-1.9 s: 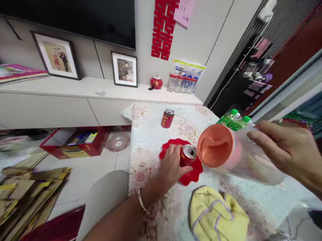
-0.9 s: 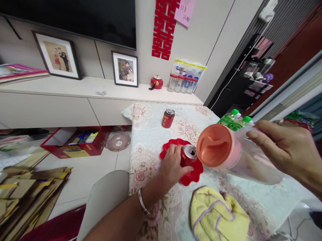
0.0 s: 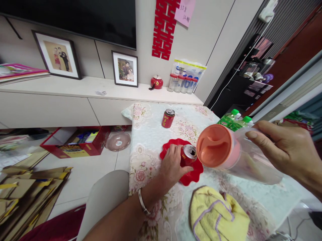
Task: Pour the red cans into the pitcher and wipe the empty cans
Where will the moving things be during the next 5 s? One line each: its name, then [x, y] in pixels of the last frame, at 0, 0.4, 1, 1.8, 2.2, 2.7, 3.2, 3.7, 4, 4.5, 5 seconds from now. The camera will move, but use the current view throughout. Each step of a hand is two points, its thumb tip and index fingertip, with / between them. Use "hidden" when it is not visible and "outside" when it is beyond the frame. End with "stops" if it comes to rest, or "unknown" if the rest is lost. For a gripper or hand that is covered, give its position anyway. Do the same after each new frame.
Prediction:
right hand: [249, 135]/[265, 147] [247, 135]/[261, 145] [247, 134]/[261, 146] [246, 135]/[259, 146] [247, 135]/[259, 145] [246, 135]/[259, 145] [248, 135]/[261, 145] [247, 135]/[260, 145] stops

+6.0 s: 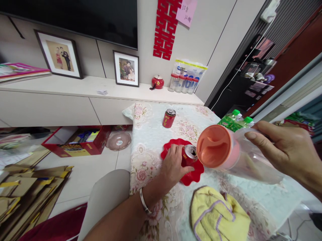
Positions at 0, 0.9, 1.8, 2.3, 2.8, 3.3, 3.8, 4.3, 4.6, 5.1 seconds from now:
clear pitcher with orange lid: [237, 153] [236, 152] [235, 154] [233, 155] [229, 154] [233, 149] [235, 155] [236, 155] [234, 153] [234, 152]
right hand: [247, 135]/[260, 146] [246, 135]/[257, 144] [246, 136]/[262, 149] [245, 139]/[257, 150] [257, 135]/[258, 150] [269, 134]/[274, 151] [263, 140]/[262, 150] [253, 141]/[258, 151] [249, 140]/[259, 151] [246, 138]/[265, 150]

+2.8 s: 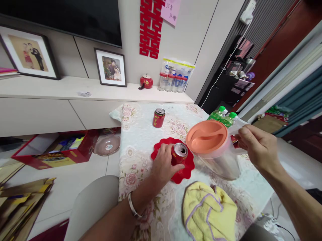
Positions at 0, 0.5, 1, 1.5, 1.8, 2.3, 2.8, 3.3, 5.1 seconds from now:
clear pitcher with orange lid: [215, 149] [220, 144] [220, 149] [218, 149] [216, 148] [215, 146] [215, 146] [214, 146] [214, 149]
right hand: [237, 129]/[240, 143] [249, 127]/[253, 143] [243, 133]/[243, 143] [234, 134]/[239, 144] [230, 134]/[240, 144] [227, 132]/[245, 143] [226, 132]/[240, 141] [226, 132]/[240, 141] [233, 132]/[236, 141]

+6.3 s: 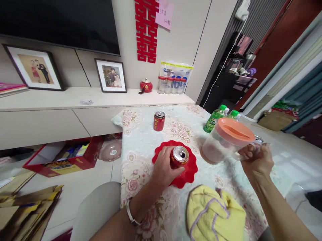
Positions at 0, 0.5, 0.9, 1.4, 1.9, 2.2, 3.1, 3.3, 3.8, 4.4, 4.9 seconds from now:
open red can: [179, 158] [179, 158] [179, 158] [179, 159] [178, 158] [178, 158] [167, 151] [166, 150] [177, 159] stops
yellow cloth with purple trim: [215, 214] [215, 214] [215, 214] [215, 214] [215, 214] [210, 214] [238, 211] [239, 207] [212, 170] [195, 165] [194, 170]
left hand: [180, 166]/[178, 151] [181, 168]/[178, 152] [180, 167]/[178, 151] [181, 168]/[177, 152] [182, 169]/[175, 152] [181, 168]/[175, 152] [172, 158]/[166, 143] [172, 157]/[166, 143] [181, 170]/[177, 152] [181, 172]/[177, 153] [180, 170]/[177, 155]
right hand: [262, 142]/[256, 150] [261, 142]/[254, 146] [260, 148]/[257, 150] [252, 175]/[250, 174] [226, 200]/[223, 198] [218, 220]/[213, 207] [237, 200]/[234, 187] [239, 195]/[237, 182] [214, 162]/[207, 147] [191, 158]/[181, 154] [193, 160]/[186, 157]

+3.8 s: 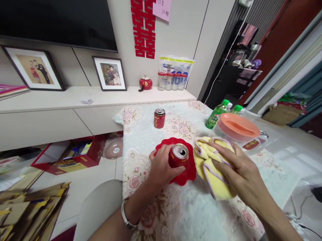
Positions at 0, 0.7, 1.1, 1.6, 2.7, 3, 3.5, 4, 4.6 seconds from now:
yellow cloth with purple trim: [214, 167] [196, 162] [195, 167] [205, 164] [198, 173] [198, 174] [189, 168] [205, 157] [196, 157]
right hand: [216, 159]/[208, 144] [192, 155]/[182, 151] [194, 158]/[187, 154] [205, 151]/[197, 146] [194, 159]/[186, 159] [193, 160]/[186, 160] [189, 168]/[184, 165] [207, 147]/[196, 133] [189, 150]/[180, 148]

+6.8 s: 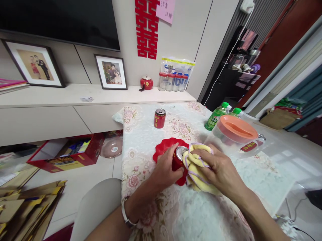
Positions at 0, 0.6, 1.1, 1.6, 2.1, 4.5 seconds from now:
open red can: [179, 158] [178, 159] [179, 160] [181, 162] [179, 162] [237, 220]
yellow cloth with purple trim: [199, 169] [191, 168] [195, 171] [197, 172] [194, 173] [235, 181]
left hand: [182, 168]/[179, 145] [183, 168]/[179, 145] [187, 172]/[182, 152] [188, 172]/[183, 152] [188, 171]/[182, 155] outside/[231, 196]
right hand: [198, 162]/[189, 158] [189, 166]/[184, 158] [195, 165]/[188, 160] [196, 168]/[190, 162] [195, 171]/[186, 164] [239, 175]/[232, 172]

